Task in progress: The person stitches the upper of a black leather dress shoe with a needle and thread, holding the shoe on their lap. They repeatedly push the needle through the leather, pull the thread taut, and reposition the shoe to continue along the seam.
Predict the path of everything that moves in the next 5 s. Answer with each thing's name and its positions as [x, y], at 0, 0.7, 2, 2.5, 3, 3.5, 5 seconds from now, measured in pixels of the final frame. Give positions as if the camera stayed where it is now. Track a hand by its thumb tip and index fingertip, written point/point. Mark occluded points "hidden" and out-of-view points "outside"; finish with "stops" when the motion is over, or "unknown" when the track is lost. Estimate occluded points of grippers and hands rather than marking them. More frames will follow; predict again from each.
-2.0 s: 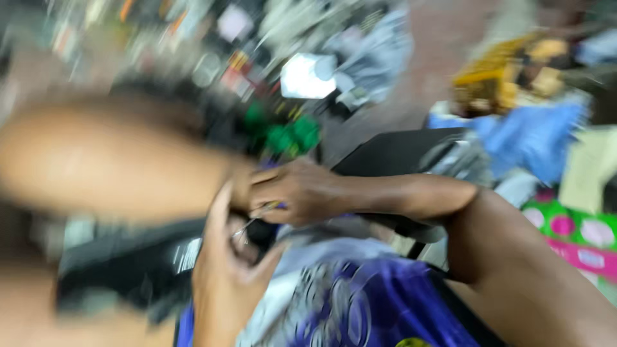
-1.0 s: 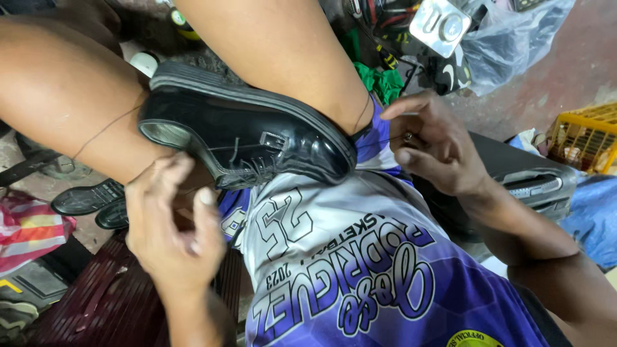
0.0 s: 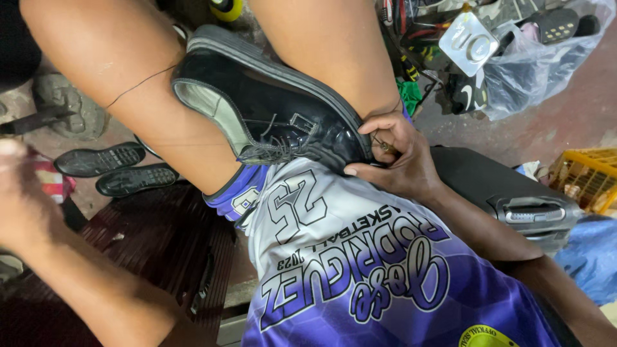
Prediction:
stitching awl needle: [384, 147] [387, 146] [392, 146] [394, 149] [395, 153] [394, 156] hidden
black thread: [140, 84] [137, 89] [126, 88] [125, 95] [137, 92] [140, 90] [138, 104]
left hand: [44, 132]/[39, 157] [248, 145]/[247, 140] [185, 143]/[172, 147] [250, 141]/[249, 130] [250, 147]/[256, 136] [264, 137]/[268, 134] [269, 198]/[287, 157]
right hand: [350, 169]/[365, 130] [353, 172]/[367, 131] [358, 168]/[374, 127] [356, 169]/[371, 127] [389, 189]/[394, 115] [390, 176]/[400, 162] [452, 72]/[418, 98]

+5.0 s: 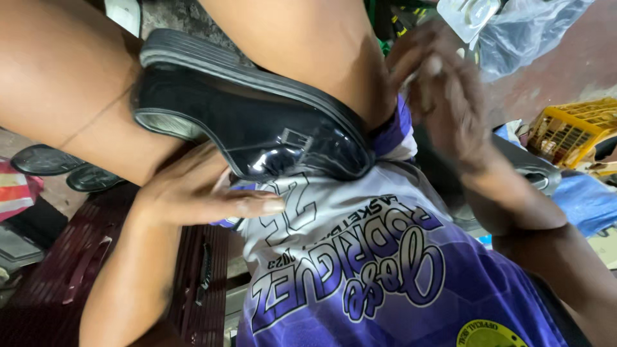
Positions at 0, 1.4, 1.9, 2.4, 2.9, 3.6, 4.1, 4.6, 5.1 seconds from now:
stitching awl needle: hidden [369, 146] [361, 151] [373, 145] [387, 134] [385, 139] [378, 146] [361, 150] [364, 151]
black thread: [96, 118] [96, 118] [96, 118] [96, 118] [105, 108] [102, 107] [96, 109] [86, 109] [95, 104]
left hand: [263, 207]/[276, 157] [277, 131]/[318, 140] [285, 171]/[312, 149] [308, 182]/[289, 153] [189, 193]/[163, 182] [238, 150]/[244, 154] [275, 146]/[277, 132] [271, 151]/[272, 137] [277, 151]/[278, 141]
right hand: [454, 66]/[416, 92] [397, 159]/[375, 146] [387, 150]/[376, 150] [372, 146]/[383, 142] [393, 141]/[397, 127] [392, 148]/[402, 137] [387, 156]/[390, 141] [365, 158]/[378, 149] [368, 155]/[375, 148]

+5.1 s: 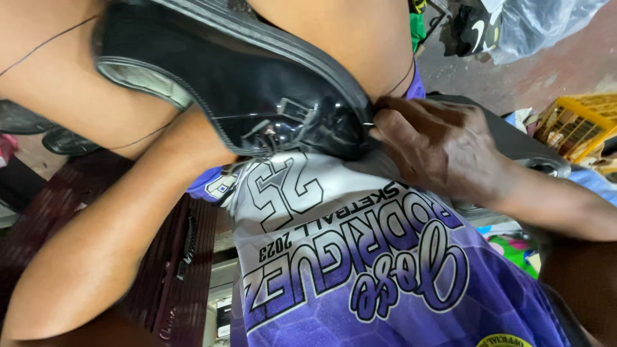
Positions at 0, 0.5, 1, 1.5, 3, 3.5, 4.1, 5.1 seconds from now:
black leather dress shoe: [236, 77] [243, 63] [244, 64] [258, 67] [219, 68] [248, 55] [243, 53] [245, 59]
stitching awl needle: [370, 124] [387, 110] [483, 64] [460, 97] [396, 127] [416, 113] [405, 112] [389, 110]
black thread: [46, 43] [50, 41] [40, 44] [51, 45] outside [29, 28] [25, 27] [27, 33]
left hand: [270, 120]/[272, 108] [271, 116]/[272, 110] [219, 130]/[240, 107] [418, 132]/[422, 102] [402, 154]/[425, 29] [196, 151]/[177, 150] [155, 140]/[83, 163] [228, 110]/[236, 86]
right hand: [374, 130]/[384, 122] [390, 119]/[405, 85] [436, 103]/[521, 77] [426, 123]/[500, 97] [427, 116]/[423, 96] [383, 141]/[394, 81] [353, 141]/[373, 88] [371, 156]/[387, 62]

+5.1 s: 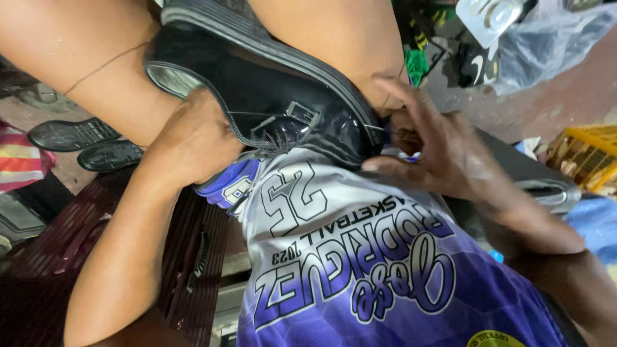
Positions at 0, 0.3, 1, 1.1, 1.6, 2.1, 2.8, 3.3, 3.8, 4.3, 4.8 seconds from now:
black leather dress shoe: [265, 87] [260, 90] [264, 89] [265, 89] [266, 91] [265, 94] [259, 95] [257, 102] [254, 106] [259, 90] [259, 90]
stitching awl needle: [384, 129] [418, 125] hidden hidden hidden [387, 127] [373, 127] [373, 132] [360, 135] [386, 125] [382, 125]
left hand: [249, 127]/[256, 109] [261, 123]/[256, 97] [270, 134]/[270, 104] [267, 134]/[272, 107] [245, 165]/[254, 133] [282, 184]/[288, 149] [291, 116]/[319, 129] [282, 152]/[324, 152] [312, 167]/[323, 141] [136, 148]/[149, 165] [224, 164]/[206, 156]
right hand: [369, 169]/[381, 90] [391, 169]/[401, 89] [355, 133]/[377, 145] [344, 127]/[369, 137] [387, 76]/[383, 102] [420, 132]/[402, 113] [395, 156]/[380, 127] [400, 136]/[381, 127] [388, 135]/[383, 130] [380, 129]/[395, 127] [396, 134]/[395, 115]

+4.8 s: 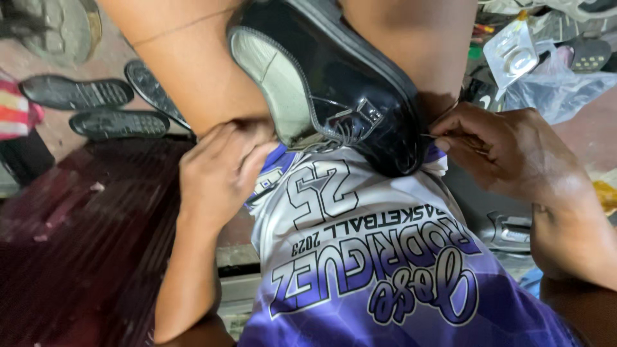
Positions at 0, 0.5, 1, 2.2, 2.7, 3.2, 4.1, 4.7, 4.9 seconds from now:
black leather dress shoe: [326, 82] [326, 82] [325, 77] [314, 80] [318, 75] [323, 71] [389, 50] [388, 44] [383, 47]
stitching awl needle: [432, 136] [437, 134] [437, 135] [424, 131] [439, 124] [438, 123] [496, 124] [484, 137] [532, 133]
black thread: [183, 25] [187, 17] [181, 18] [178, 14] [180, 14] [188, 6] outside outside outside
left hand: [274, 145]/[260, 134] [290, 110]/[297, 109] [339, 111]/[348, 102] [334, 120]/[336, 110] [334, 119]/[336, 110] [340, 109]/[346, 96] [476, 141]/[493, 96] [465, 93]/[497, 60] [448, 138]/[501, 76]
right hand: [445, 146]/[447, 128] [449, 143]/[466, 136] [446, 149]/[452, 108] [438, 130]/[445, 119] [442, 136]/[468, 118] [441, 131]/[455, 122] [478, 138]/[521, 130] [454, 149]/[459, 144] [497, 143]/[500, 142]

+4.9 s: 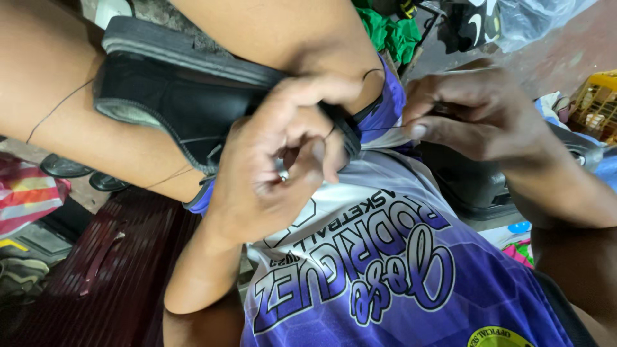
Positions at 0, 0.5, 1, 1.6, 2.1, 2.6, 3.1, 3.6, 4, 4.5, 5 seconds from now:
black leather dress shoe: [212, 104] [221, 106] [215, 106] [230, 94] [222, 95] [224, 97] [234, 94] [228, 99] [220, 96] [216, 93] [226, 103]
stitching awl needle: [439, 109] [396, 132] [362, 150] [381, 115] [372, 117] [367, 113] [359, 122] [380, 118] [370, 117] [355, 116] [339, 115]
black thread: [58, 106] [58, 106] [59, 109] [75, 92] [75, 94] [73, 91] [67, 99] [64, 103] [59, 101] [61, 110] [61, 110]
left hand: [328, 158]/[339, 91] [372, 174]/[335, 52] [358, 167]/[346, 70] [175, 173]/[168, 180] [89, 168]/[95, 179] [144, 166]/[140, 156] [229, 134]/[231, 113] [232, 153]/[237, 126] [246, 146]/[240, 114] [226, 167]/[226, 148] [255, 190]/[255, 156]
right hand: [405, 131]/[411, 127] [420, 61]/[426, 58] [394, 123]/[377, 104] [351, 153]/[354, 93] [335, 151]/[344, 98] [336, 147]/[342, 91] [367, 146]/[368, 95] [372, 140]/[378, 121] [325, 130]/[350, 137] [314, 91]/[330, 105] [379, 111]/[354, 97]

